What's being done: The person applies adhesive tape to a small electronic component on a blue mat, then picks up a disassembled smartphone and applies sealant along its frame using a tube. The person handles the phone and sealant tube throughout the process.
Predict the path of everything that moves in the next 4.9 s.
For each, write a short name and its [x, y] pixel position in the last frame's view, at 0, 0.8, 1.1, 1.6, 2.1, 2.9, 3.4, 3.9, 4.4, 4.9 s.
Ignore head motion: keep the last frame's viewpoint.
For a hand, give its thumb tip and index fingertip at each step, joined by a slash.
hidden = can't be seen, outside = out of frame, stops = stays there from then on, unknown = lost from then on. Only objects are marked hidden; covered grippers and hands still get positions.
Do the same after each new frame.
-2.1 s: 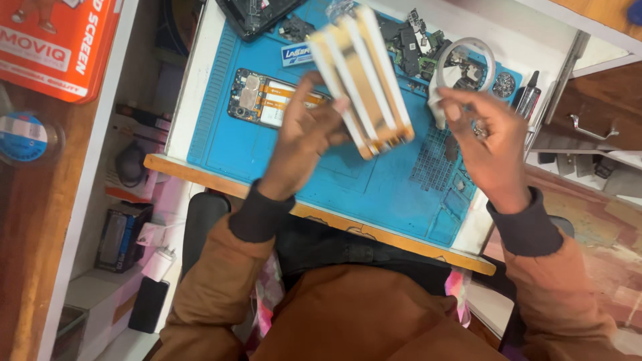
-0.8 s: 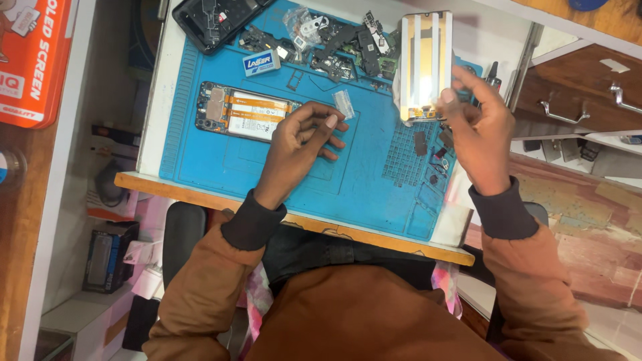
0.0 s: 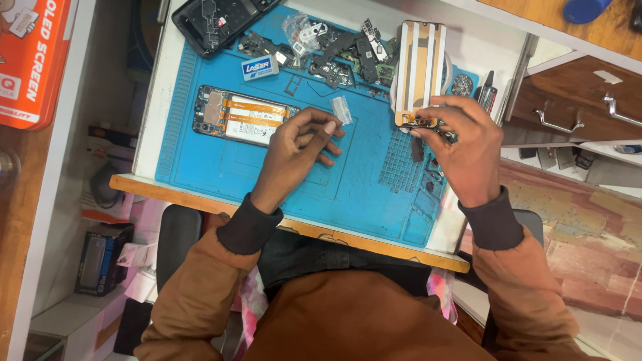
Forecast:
disassembled smartphone frame: [248, 118] [248, 118] [245, 118] [255, 109] [311, 107] [361, 178] [371, 195] [364, 193] [329, 193] [279, 142]
black and red sealant tube: [485, 97] [485, 97] [485, 97] [485, 97] [485, 97] [506, 116] [445, 162] [416, 183] [359, 251] [329, 175]
small black tube cap: hidden hidden hidden hidden hidden [524, 84] [484, 130] [433, 177] [421, 182] [413, 186]
left hand: [332, 125]/[337, 125] [232, 124]/[212, 90] [190, 101]/[175, 73] [176, 91]/[169, 77] [270, 128]/[228, 82] [365, 220]/[398, 148] [383, 269]/[409, 205] [374, 268]/[404, 202] [325, 274]/[374, 206] [276, 204]/[332, 131]
right hand: [416, 131]/[420, 110] [351, 174]/[358, 138] [266, 167]/[260, 105] [259, 150]/[267, 93] [296, 167]/[315, 125] [502, 92]/[525, 86] [479, 130]/[478, 114] [438, 156]/[429, 152] [506, 144]/[496, 149] [411, 175]/[430, 165]

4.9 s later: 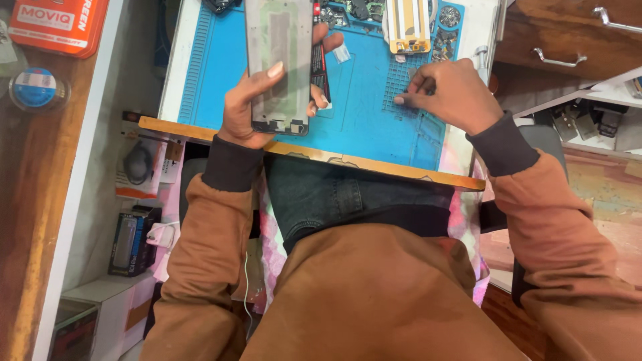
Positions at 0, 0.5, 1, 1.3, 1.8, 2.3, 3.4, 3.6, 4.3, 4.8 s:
disassembled smartphone frame: [280, 62] [326, 82] [325, 84] [327, 98] [340, 131] [346, 144] [340, 146] [350, 154] [224, 114] [250, 147]
black and red sealant tube: [319, 62] [358, 94] [435, 18] outside [419, 135] [389, 154] [437, 94] [379, 90] [237, 71] [263, 109]
small white tissue: [262, 64] [262, 64] [262, 64] [262, 64] [262, 64] [262, 64] [262, 64] [262, 64] [268, 47] [275, 28]
small black tube cap: [399, 100] [391, 99] [379, 96] stops
left hand: [276, 70]/[319, 28] [319, 97]/[356, 73] [329, 73]/[354, 54] [336, 84]/[332, 21] [318, 89]/[345, 51] [328, 103]/[357, 71] [335, 109]/[372, 76] [360, 134]/[378, 82] [221, 101]/[246, 42] [253, 166]/[301, 99]
right hand: [399, 102]/[416, 94] [389, 86]/[375, 65] [440, 25]/[446, 0] outside [441, 141]/[430, 103] [399, 168]/[409, 112] [482, 98]/[433, 89] [424, 112]/[404, 100] [284, 79]/[276, 65] [294, 27]/[288, 19]

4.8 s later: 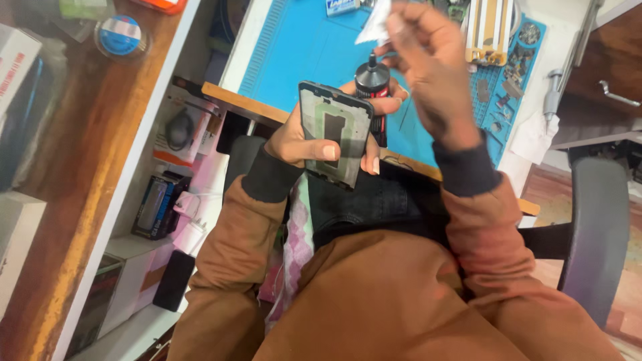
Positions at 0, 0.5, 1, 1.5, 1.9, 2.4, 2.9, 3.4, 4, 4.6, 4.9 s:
disassembled smartphone frame: [334, 134] [341, 140] [345, 144] [352, 148] [351, 153] [351, 152] [352, 155] [357, 157] [359, 157] [367, 169] [366, 172]
black and red sealant tube: [374, 97] [386, 108] [388, 110] [397, 119] [401, 129] [399, 123] [404, 122] [409, 130] [410, 128] [421, 141] [422, 146]
small white tissue: [375, 22] [381, 44] [380, 60] [402, 80] [443, 61] [413, 81] [419, 85] [417, 40] [361, 51] [348, 61] [339, 84]
left hand: [338, 153]/[390, 96] [348, 148]/[396, 115] [354, 145]/[398, 112] [370, 150]/[406, 115] [363, 158]/[408, 135] [362, 155]/[406, 128] [367, 164]/[413, 135] [361, 171]/[417, 140] [363, 170]/[414, 137] [376, 185]/[428, 145] [376, 192]/[428, 155]
right hand: [396, 24]/[387, 16] [419, 51]/[404, 34] [413, 74]/[413, 55] [423, 83]/[426, 73] [471, 55]/[471, 46] [432, 86]/[429, 72] [434, 79]/[436, 72] [422, 31]/[405, 37] [371, 64]/[368, 47] [362, 74]/[366, 70] [350, 86]/[336, 50]

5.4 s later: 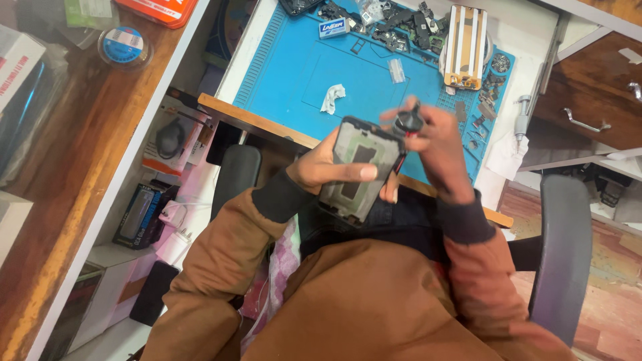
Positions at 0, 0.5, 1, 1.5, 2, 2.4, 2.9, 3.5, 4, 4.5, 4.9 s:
disassembled smartphone frame: [359, 170] [381, 154] [396, 158] [402, 167] [413, 175] [442, 192] [456, 204] [408, 158] [401, 155] stops
black and red sealant tube: [406, 130] [468, 122] [543, 172] [490, 189] [482, 204] [587, 233] [603, 244] [456, 171] [439, 163] stops
left hand: [374, 174]/[411, 150] [400, 129]/[421, 79] [410, 126]/[421, 80] [406, 129]/[430, 99] [398, 124]/[424, 111] [439, 128]/[482, 119] [475, 159]/[499, 120] [411, 112]/[434, 80] [395, 110]/[422, 86] stops
right hand: [401, 117]/[388, 112] [466, 149]/[453, 130] [583, 190]/[563, 163] [503, 206]/[509, 179] [473, 219]/[501, 178] [620, 290]/[616, 223] [605, 286]/[589, 221] [448, 178]/[469, 140] [431, 166]/[448, 135] stops

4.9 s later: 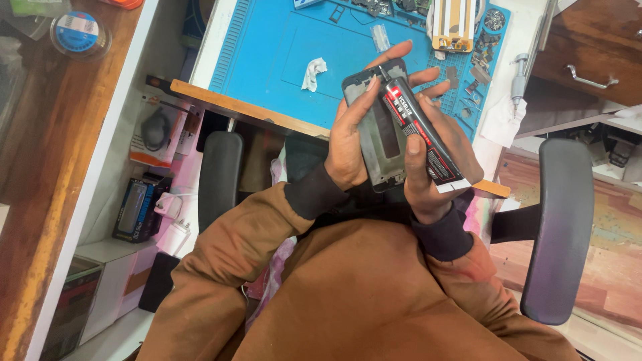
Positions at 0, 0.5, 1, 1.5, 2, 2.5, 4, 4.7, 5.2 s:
black and red sealant tube: [421, 131] [423, 131] [423, 130] [427, 130] [431, 129] stops
right hand: [412, 137]/[431, 101] [414, 137]/[431, 102] [416, 137]/[431, 103] [419, 136]/[436, 102] [422, 135]/[440, 101] [425, 135]/[440, 100] [428, 131]/[445, 98] stops

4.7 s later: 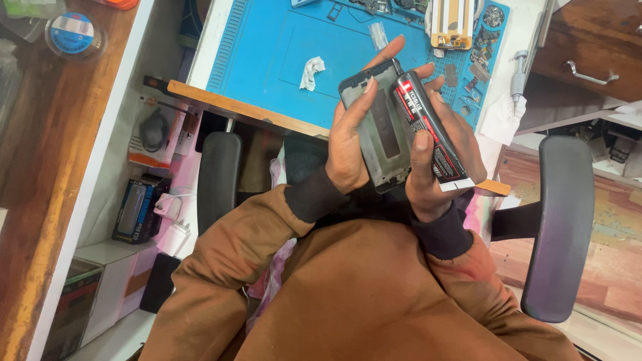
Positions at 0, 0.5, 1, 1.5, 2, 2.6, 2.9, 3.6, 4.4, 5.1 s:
disassembled smartphone frame: [383, 125] [383, 126] [383, 123] [373, 114] [426, 94] [388, 102] [396, 108] [371, 100] [376, 103] [375, 103]
black and red sealant tube: [431, 128] [433, 129] [439, 126] [433, 95] [526, 27] [467, 30] [498, 29] [412, 147] [382, 148] [382, 146]
left hand: [370, 80]/[397, 46] [369, 80]/[396, 46] [367, 77]/[391, 37] [356, 80]/[323, 48] [309, 50]/[376, 9] [367, 50]/[421, 38] [380, 56]/[429, 43] [361, 51]/[414, 32] [365, 56]/[421, 38] [364, 56]/[420, 40]
right hand: [421, 133]/[440, 100] [423, 129]/[442, 99] [434, 128]/[448, 98] [468, 111]/[420, 87] [556, 43]/[514, 16] [499, 37]/[463, 22] [535, 48]/[488, 25] [412, 152]/[412, 114] [374, 148]/[374, 114] [371, 148]/[373, 115]

